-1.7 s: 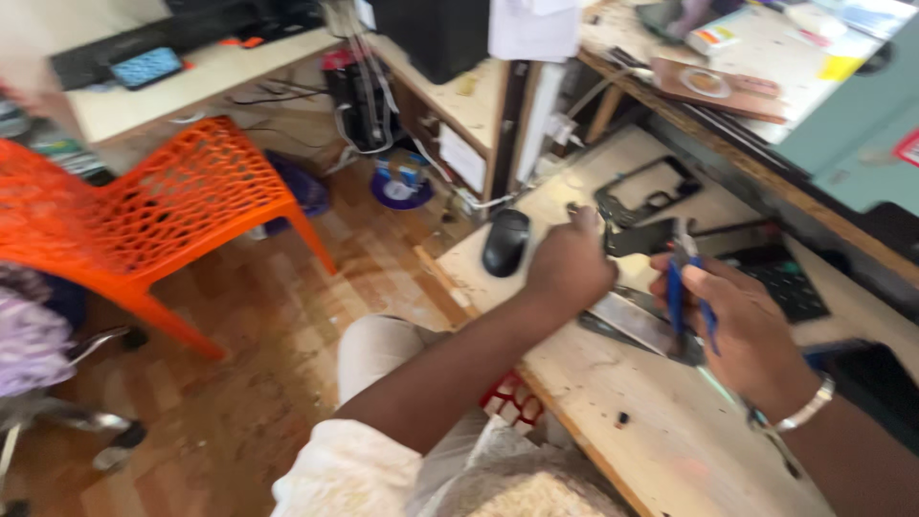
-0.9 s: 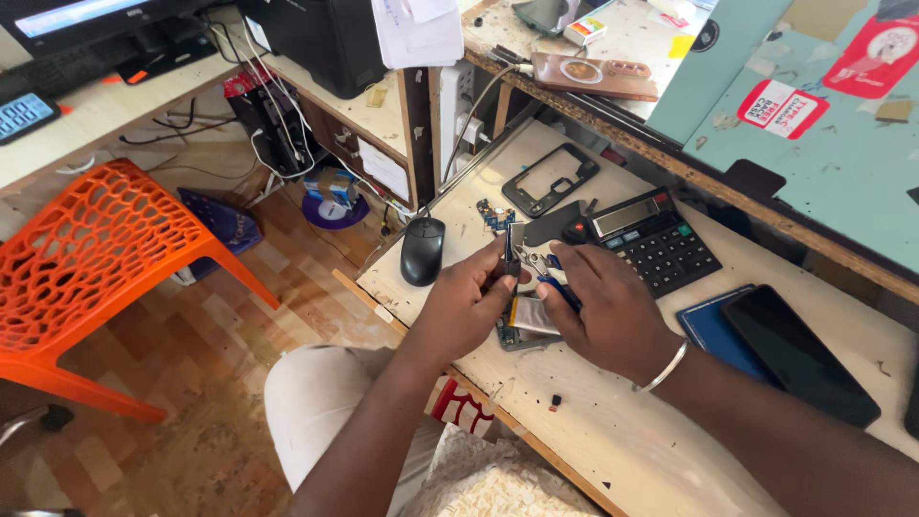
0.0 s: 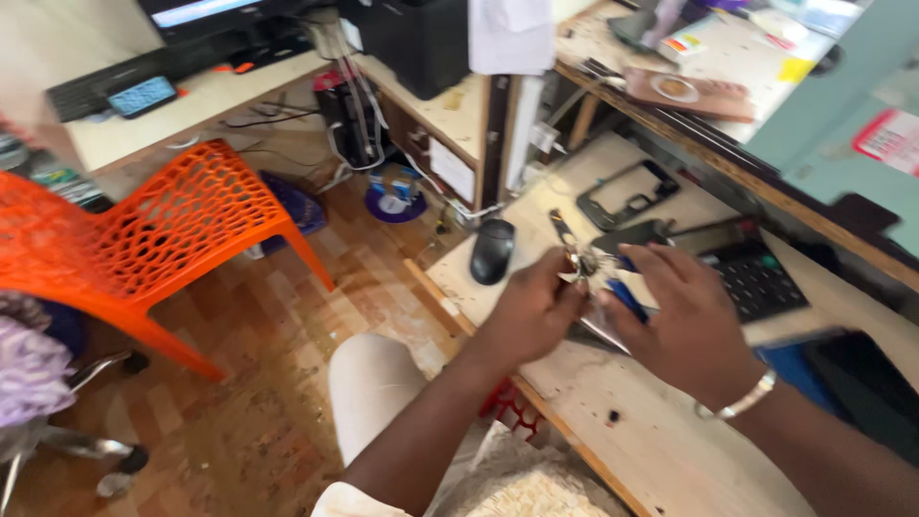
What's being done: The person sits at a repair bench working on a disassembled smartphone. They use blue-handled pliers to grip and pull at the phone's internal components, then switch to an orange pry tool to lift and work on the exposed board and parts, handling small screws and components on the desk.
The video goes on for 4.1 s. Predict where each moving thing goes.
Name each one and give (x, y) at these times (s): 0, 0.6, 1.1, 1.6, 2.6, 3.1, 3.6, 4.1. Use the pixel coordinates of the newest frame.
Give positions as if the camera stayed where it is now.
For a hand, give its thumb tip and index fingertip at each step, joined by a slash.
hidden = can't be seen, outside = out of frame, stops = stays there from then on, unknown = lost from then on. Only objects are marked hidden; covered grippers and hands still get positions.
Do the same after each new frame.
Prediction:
blue-handled pliers: (617, 284) (618, 303) (611, 310) (609, 312) (607, 316) (615, 306) stops
phone circuit board with silver flap: (582, 267) (575, 283) (560, 282) (568, 291) (570, 299) (579, 295) (578, 300) (579, 291)
grey opened smartphone body: (600, 327) (589, 316) hidden hidden hidden (644, 372) stops
left hand: (583, 282)/(584, 262) (568, 265)/(578, 255) (570, 316)/(554, 238) (560, 315)/(560, 232) (568, 329)/(569, 239) (570, 289)/(574, 277) stops
right hand: (604, 298)/(628, 247) (614, 322)/(621, 267) (604, 326)/(606, 272) (600, 326)/(605, 274) (608, 335)/(600, 284) (618, 325)/(613, 281) (613, 325)/(609, 288) (616, 325)/(613, 277)

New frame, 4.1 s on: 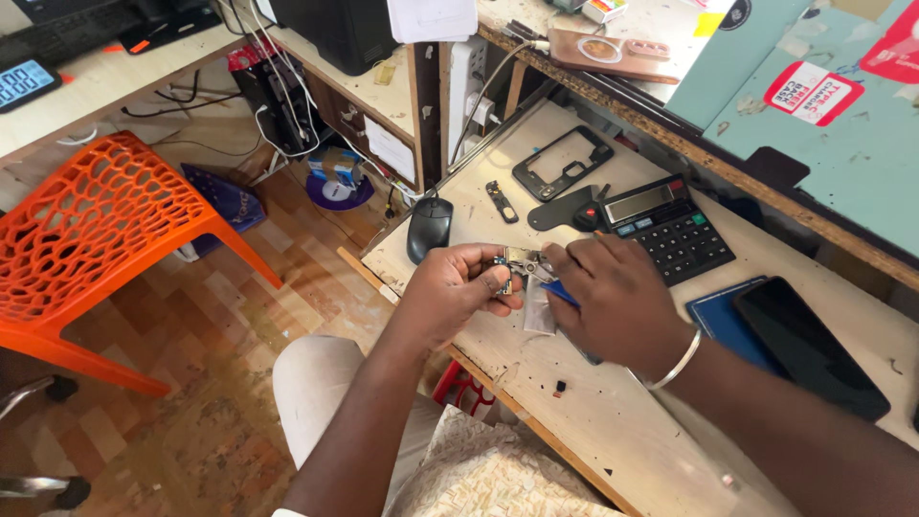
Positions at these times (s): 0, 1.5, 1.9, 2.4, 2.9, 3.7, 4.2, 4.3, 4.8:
blue-handled pliers: (554, 283) (559, 283) (560, 279) (551, 273) (541, 266) (555, 271) stops
right hand: (554, 299)/(547, 250) (558, 304)/(545, 269) (558, 303)/(547, 268) (557, 288)/(546, 244) (545, 287)/(541, 235) (551, 290)/(549, 240) (555, 289)/(553, 236) (556, 291)/(553, 236) (559, 278)/(549, 234)

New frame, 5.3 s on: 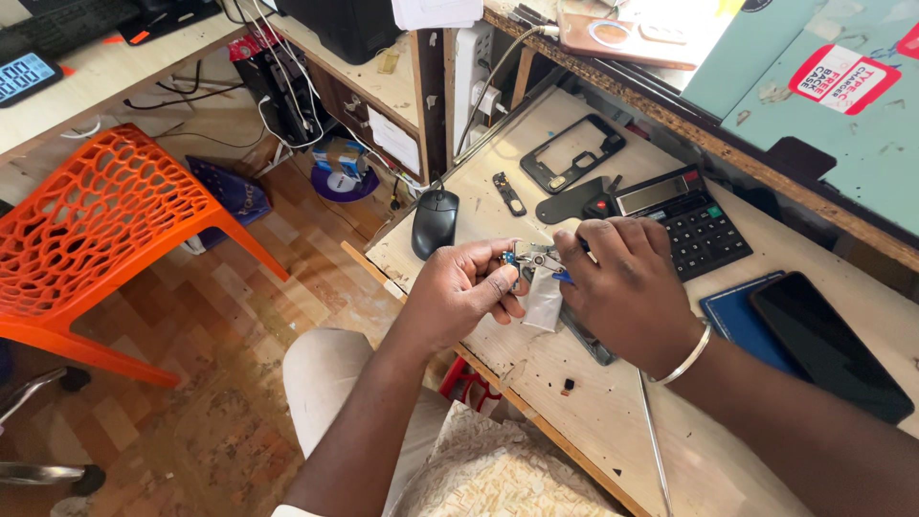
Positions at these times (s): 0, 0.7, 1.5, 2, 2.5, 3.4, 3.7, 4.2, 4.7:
blue-handled pliers: (560, 269) (563, 277) (566, 271) (569, 267) (580, 261) (590, 223) (611, 212) (647, 207) (630, 222)
phone circuit board with silver flap: (527, 263) (528, 268) (532, 275) (533, 273) (537, 268) stops
right hand: (564, 286)/(560, 236) (558, 299)/(560, 262) (576, 290)/(558, 263) (580, 290)/(559, 262) (566, 288)/(563, 255) (562, 244)/(567, 232) (581, 226)/(592, 206) (652, 164)/(607, 188) (630, 201)/(596, 221)

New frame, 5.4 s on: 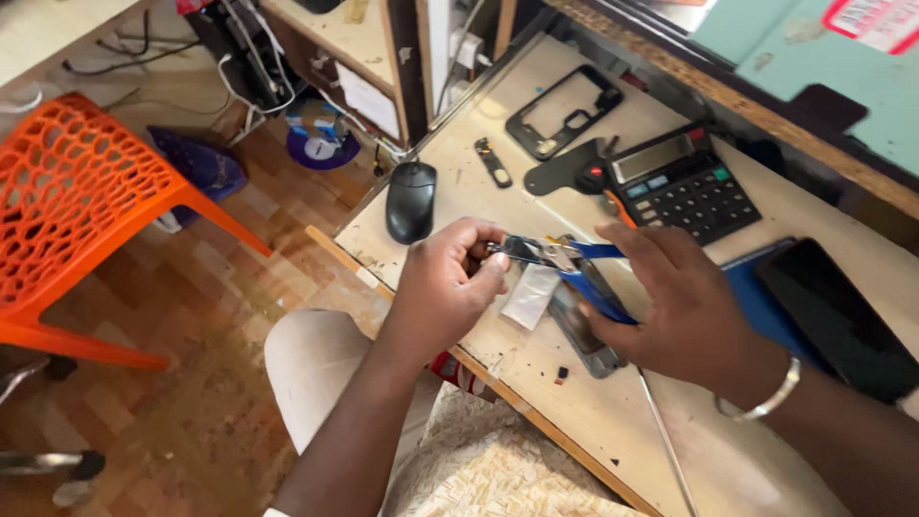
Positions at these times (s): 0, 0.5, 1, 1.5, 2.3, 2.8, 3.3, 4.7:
blue-handled pliers: (582, 267) (577, 276) (578, 277) (581, 283) (593, 275) (597, 267) (591, 264) (618, 246)
right hand: (586, 308)/(601, 226) (581, 319)/(594, 236) (587, 315)/(598, 239) (586, 313)/(596, 246) (589, 303)/(599, 238) (592, 302)/(609, 230) (595, 297)/(606, 228) (607, 272)/(637, 223)

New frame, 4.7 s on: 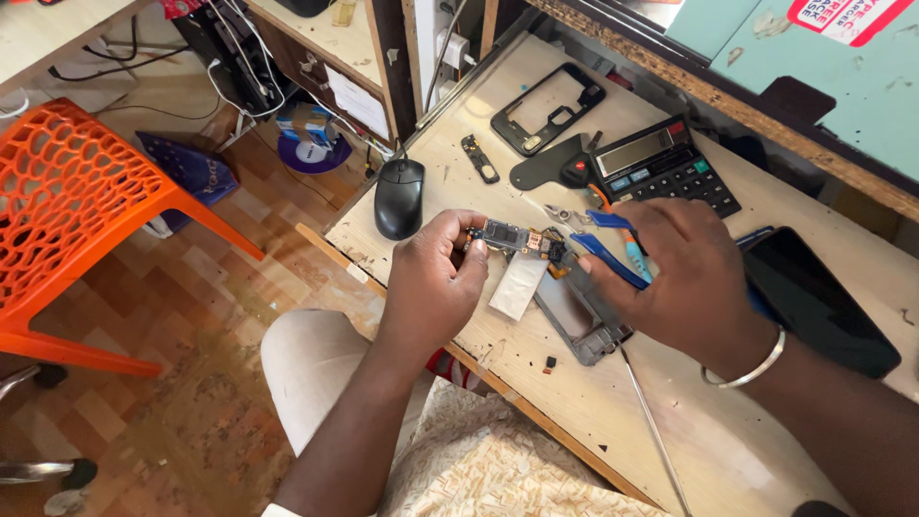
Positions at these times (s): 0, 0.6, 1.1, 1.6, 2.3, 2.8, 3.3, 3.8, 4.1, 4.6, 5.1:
phone circuit board with silver flap: (517, 240) (516, 240) (520, 241) (518, 246) (504, 254) (512, 249) (513, 246) (506, 246) (509, 247) (521, 248) (523, 249)
orange and teal brush-like pry tool: (638, 260) (638, 260) (639, 262) (721, 235) (542, 248) (552, 239) (573, 225) (561, 228) (567, 220) (575, 212) (592, 207)
right hand: (589, 260)/(616, 213) (620, 230)/(637, 192) (625, 275)/(645, 240) (750, 268)/(718, 230) (575, 290)/(526, 239) (573, 260)/(533, 225) (577, 246)/(534, 228) (575, 251)/(529, 239) (577, 241)/(532, 230) (581, 242)/(538, 225) (587, 239)/(549, 225)

